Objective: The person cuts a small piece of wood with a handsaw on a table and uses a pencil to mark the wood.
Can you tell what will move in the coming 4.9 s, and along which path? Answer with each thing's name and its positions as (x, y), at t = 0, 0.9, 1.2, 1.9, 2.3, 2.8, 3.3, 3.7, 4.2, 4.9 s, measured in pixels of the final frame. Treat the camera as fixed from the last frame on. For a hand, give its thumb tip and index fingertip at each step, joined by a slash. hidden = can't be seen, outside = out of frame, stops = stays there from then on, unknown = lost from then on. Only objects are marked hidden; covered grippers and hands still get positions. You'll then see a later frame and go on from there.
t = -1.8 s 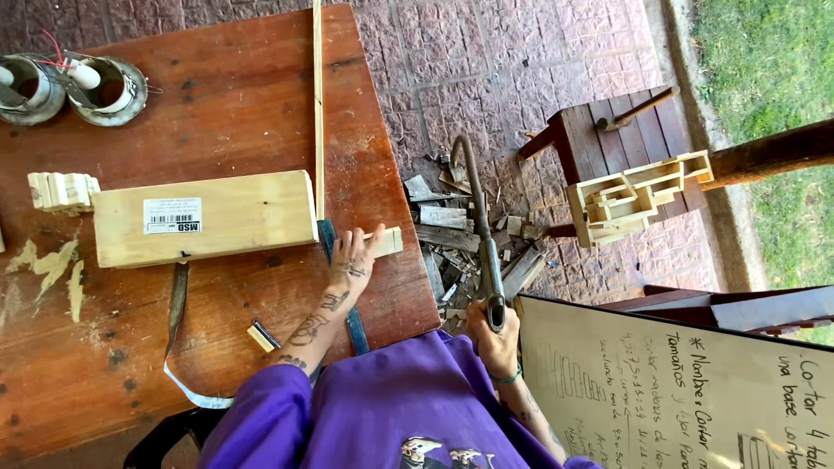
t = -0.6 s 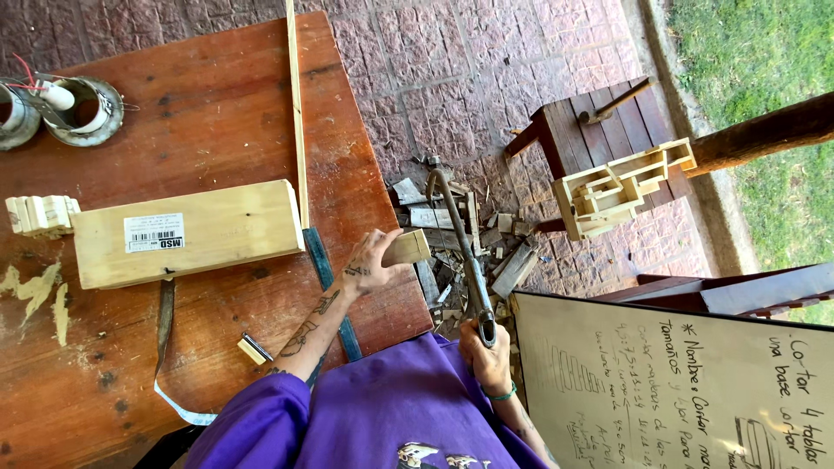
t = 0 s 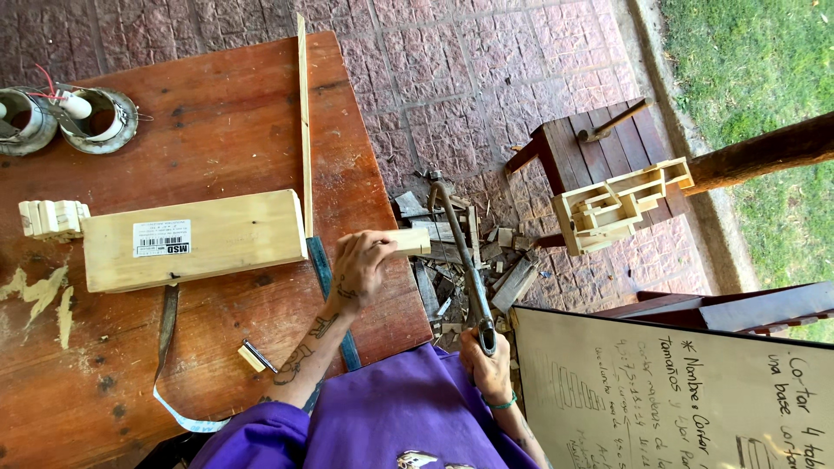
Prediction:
metal hacksaw: (464, 261) (433, 272) (423, 266) (419, 241) (414, 239) (421, 248) (430, 262) (421, 251) (431, 273) (418, 236)
small flat wood block: (404, 242) (398, 261) (399, 261) (405, 265) (405, 265) (406, 269) (407, 265) (406, 266) (409, 273) (410, 274)
left hand: (388, 251)/(392, 245) (395, 278)/(389, 251) (395, 279)/(389, 253) (401, 285)/(392, 257) (400, 286)/(393, 255) (401, 272)/(393, 255) (400, 284)/(393, 256) (401, 279)/(394, 258) (399, 282)/(393, 264) (402, 287)/(396, 266)
right hand: (464, 334)/(470, 355) (439, 351)/(449, 375) (426, 336)/(434, 357) (425, 310)/(429, 325) (422, 304)/(425, 319) (426, 312)/(430, 323) (442, 336)/(448, 348) (435, 322)/(439, 335) (443, 341)/(448, 351) (422, 295)/(427, 309)

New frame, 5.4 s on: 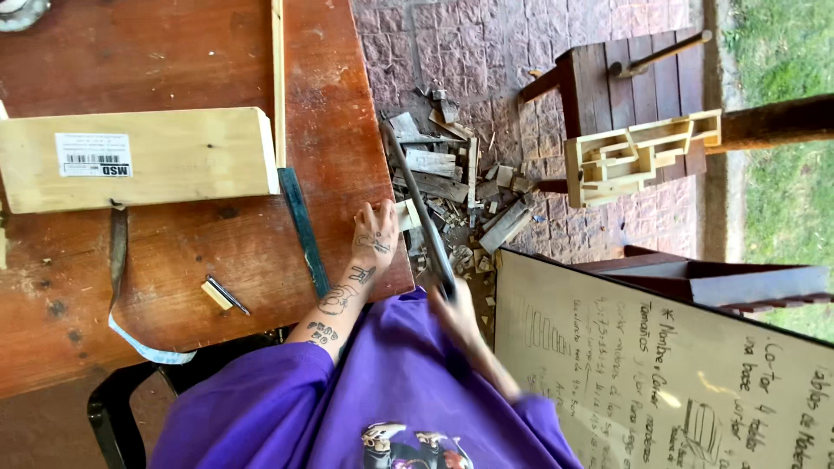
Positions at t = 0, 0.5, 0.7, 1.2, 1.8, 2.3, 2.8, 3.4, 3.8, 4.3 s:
metal hacksaw: (421, 208) (438, 246) (420, 192) (422, 203) (434, 232) (423, 200) (417, 184) (437, 236) (437, 237) (429, 231)
right hand: (423, 288)/(427, 302) (441, 329)/(443, 337) (418, 272)/(421, 286) (424, 285)/(427, 292) (434, 322)/(438, 330) (424, 278)/(428, 290) (417, 257)/(422, 271) (443, 325)/(450, 334) (437, 322)/(442, 335) (432, 313)/(439, 327)

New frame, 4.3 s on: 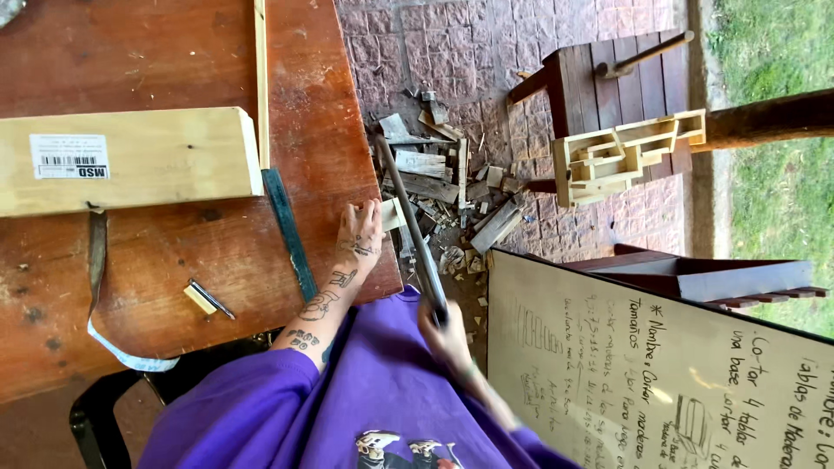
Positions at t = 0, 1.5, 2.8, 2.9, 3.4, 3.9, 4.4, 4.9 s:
metal hacksaw: (413, 228) (392, 168) (398, 170) (403, 217) (414, 244) (411, 238) (444, 274) (431, 270)
small flat wood block: (388, 215) (382, 200) (386, 198) (385, 204) (386, 201) (387, 203) (394, 211) (383, 208)
left hand: (384, 235)/(375, 202) (371, 177)/(364, 187) (373, 173)/(366, 186) (373, 172)/(365, 185) (373, 176)/(366, 191) (372, 177)/(365, 187) (375, 186)/(370, 194) (389, 224)/(371, 198)
right hand: (418, 311)/(426, 324) (394, 251)/(396, 263) (394, 261)/(398, 275) (402, 297)/(409, 309) (411, 337)/(416, 343) (411, 322)/(419, 339) (443, 378)/(446, 393) (436, 367)/(444, 382)

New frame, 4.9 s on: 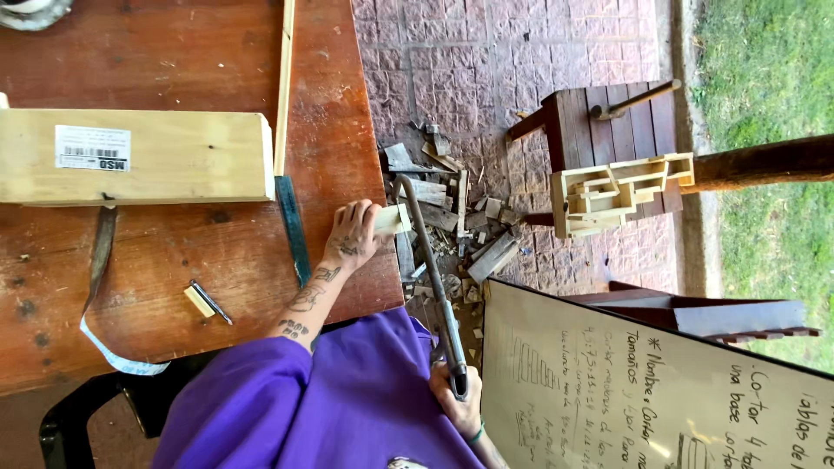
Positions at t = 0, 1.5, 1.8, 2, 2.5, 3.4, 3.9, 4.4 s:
metal hacksaw: (434, 280) (493, 305) (545, 275) (568, 251) (497, 265) (325, 118) (324, 65) (322, 89)
small flat wood block: (388, 220) (407, 222) (438, 243) (389, 202) (331, 198) (312, 212) stops
left hand: (393, 236)/(378, 209) (386, 230)/(406, 201) (421, 241)/(433, 227) (390, 224)/(378, 192) (314, 217)/(323, 180) outside unknown
right hand: (434, 378)/(441, 395) (486, 397)/(490, 408) (502, 381)/(504, 396) (521, 361)/(525, 375) (487, 351)/(486, 368) (350, 225)/(362, 209) (355, 184)/(344, 161) (344, 223)/(329, 197)

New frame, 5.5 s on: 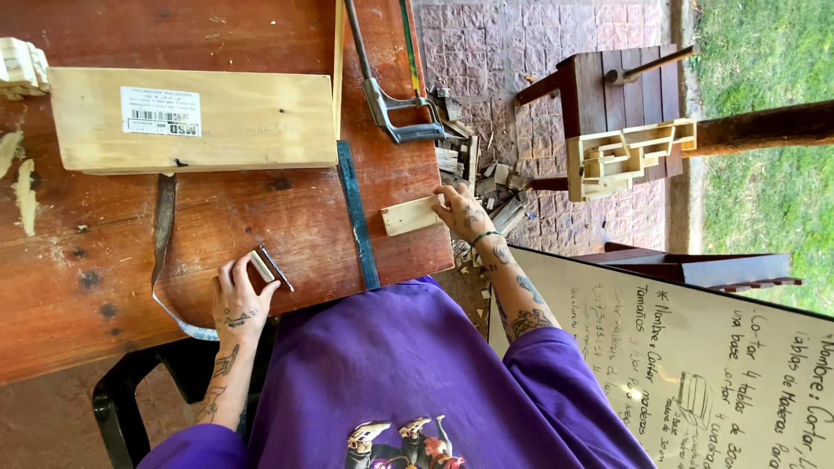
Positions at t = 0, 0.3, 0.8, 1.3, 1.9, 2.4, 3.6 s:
dark pencil: (275, 267) (275, 267) (271, 261) (359, 235) (458, 206) (456, 205) (459, 199)
short pale wood stick: (262, 266) (253, 257) (251, 252) (244, 259) stops
left hand: (276, 281)/(247, 253) (261, 274)/(244, 262) (259, 268)/(244, 272) (303, 264)/(295, 259) (426, 222)/(420, 193) (429, 215)/(418, 187) (426, 214)/(418, 187)
right hand: (434, 205)/(435, 189) (445, 220)/(442, 214) (288, 285)/(291, 265) (387, 261)/(383, 255) (444, 203)/(437, 203) (435, 204)/(430, 204) (440, 198)/(432, 201)

